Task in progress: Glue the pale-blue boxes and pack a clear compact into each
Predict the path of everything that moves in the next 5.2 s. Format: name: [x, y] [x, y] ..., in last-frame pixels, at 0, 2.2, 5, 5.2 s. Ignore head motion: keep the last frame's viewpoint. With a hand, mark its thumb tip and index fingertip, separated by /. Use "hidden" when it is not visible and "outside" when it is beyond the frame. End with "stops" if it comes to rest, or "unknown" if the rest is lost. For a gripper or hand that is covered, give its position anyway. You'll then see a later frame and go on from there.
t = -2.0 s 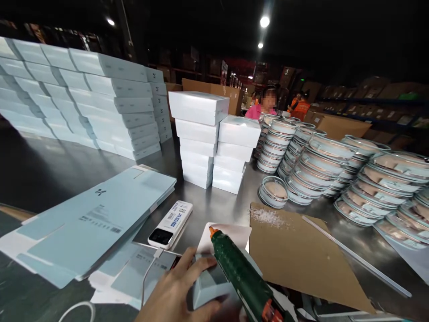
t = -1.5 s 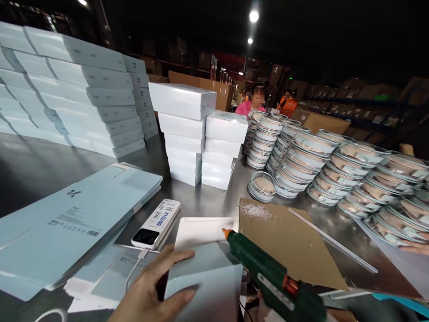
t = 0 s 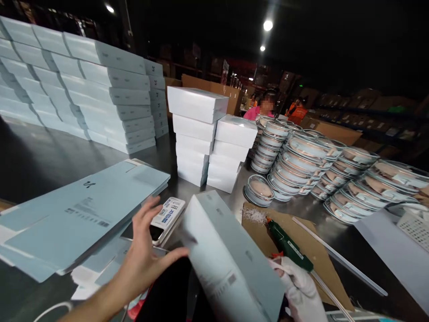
green hot glue gun: [290, 248] [290, 248] [287, 245] [284, 236]
pale-blue cardboard box: [231, 259] [220, 235] [226, 235] [225, 234]
clear round compact: [259, 190] [218, 213] hidden hidden
left hand: [189, 240]/[177, 212] [193, 232]/[211, 225] [207, 243]/[218, 220] [209, 244]/[218, 221]
right hand: [272, 272]/[256, 282] [244, 239]/[246, 213] [299, 243]/[295, 248] [269, 244]/[287, 206]

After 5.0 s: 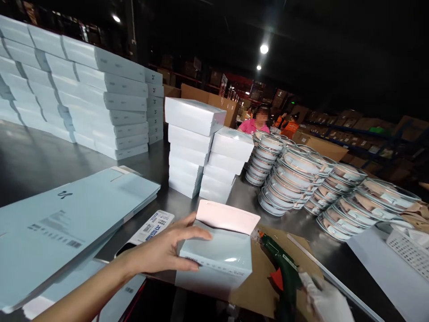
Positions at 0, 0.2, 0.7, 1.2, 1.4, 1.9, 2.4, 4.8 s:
pale-blue cardboard box: [216, 258] [215, 256] [213, 255] [265, 221] [276, 128] [238, 127] stops
pale-blue cardboard box: [64, 224] [64, 224] [64, 224] [64, 224] [64, 224] [61, 216] [154, 268] [194, 301]
left hand: [194, 268]/[208, 240] [196, 270]/[208, 240] [200, 265]/[210, 254] [197, 226]/[199, 199] [159, 207]/[165, 201] [78, 187]/[42, 197] [123, 254]/[101, 253] [181, 321]/[194, 279]
right hand: [294, 265]/[289, 270] [263, 270]/[281, 224] [232, 272]/[226, 253] [285, 237]/[285, 219] [267, 160]/[288, 139] [247, 174]/[253, 152] [209, 279]/[218, 254] unknown

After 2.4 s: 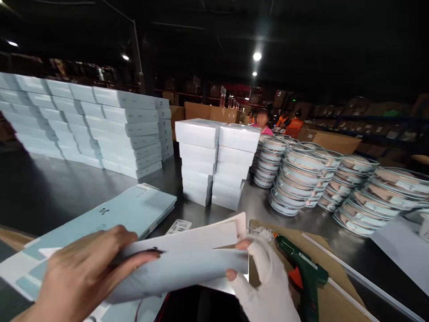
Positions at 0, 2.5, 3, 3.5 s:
green hot glue gun: [302, 267] hidden [280, 301] hidden
pale-blue cardboard box: [181, 264] [217, 300] [223, 305] [223, 320]
left hand: [157, 251]/[141, 252] [207, 317]/[215, 278] [207, 318]/[207, 280] outside/[207, 296]

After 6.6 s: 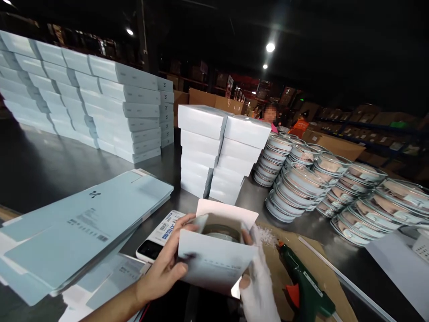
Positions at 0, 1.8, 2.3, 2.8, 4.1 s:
green hot glue gun: [303, 283] [256, 256] [282, 259] [291, 273] [285, 262]
pale-blue cardboard box: [218, 253] [232, 245] [226, 253] [224, 257] [321, 156]
left hand: [183, 258]/[196, 227] [229, 260]/[232, 232] [219, 251]/[222, 227] [204, 268]/[217, 237] [190, 214]/[195, 208]
right hand: [246, 272]/[245, 235] [252, 274]/[250, 256] [274, 270]/[267, 275] [300, 269]/[302, 285] [294, 188]/[323, 161]

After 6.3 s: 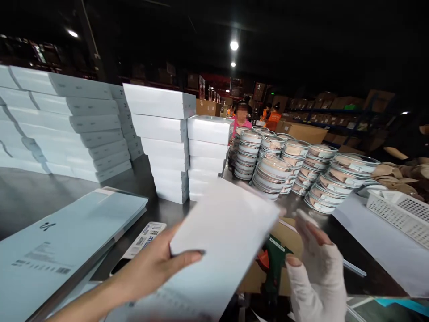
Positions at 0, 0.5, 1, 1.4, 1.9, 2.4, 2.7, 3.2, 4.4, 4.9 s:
green hot glue gun: [275, 259] [275, 259] [273, 251] [280, 249] [267, 267] [250, 290] [273, 285] [272, 250] [278, 252] [278, 252]
pale-blue cardboard box: [211, 255] [228, 239] [216, 287] outside [209, 301] [206, 306] [202, 314] outside [223, 303] [198, 267]
left hand: [204, 259]/[213, 232] [194, 227]/[204, 210] unknown

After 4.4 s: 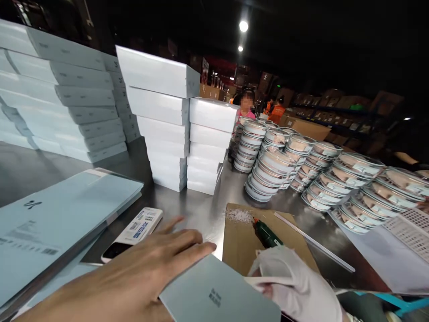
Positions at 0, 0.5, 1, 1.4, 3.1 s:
pale-blue cardboard box: [218, 293] [192, 254] [177, 231] [221, 213] [202, 261]
clear round compact: [276, 162] [276, 162] [263, 162] [272, 158] [207, 244]
right hand: [272, 296]/[259, 285] [283, 159]/[285, 159] [267, 161]/[270, 159] [274, 158]/[277, 157] [247, 193]/[254, 195]

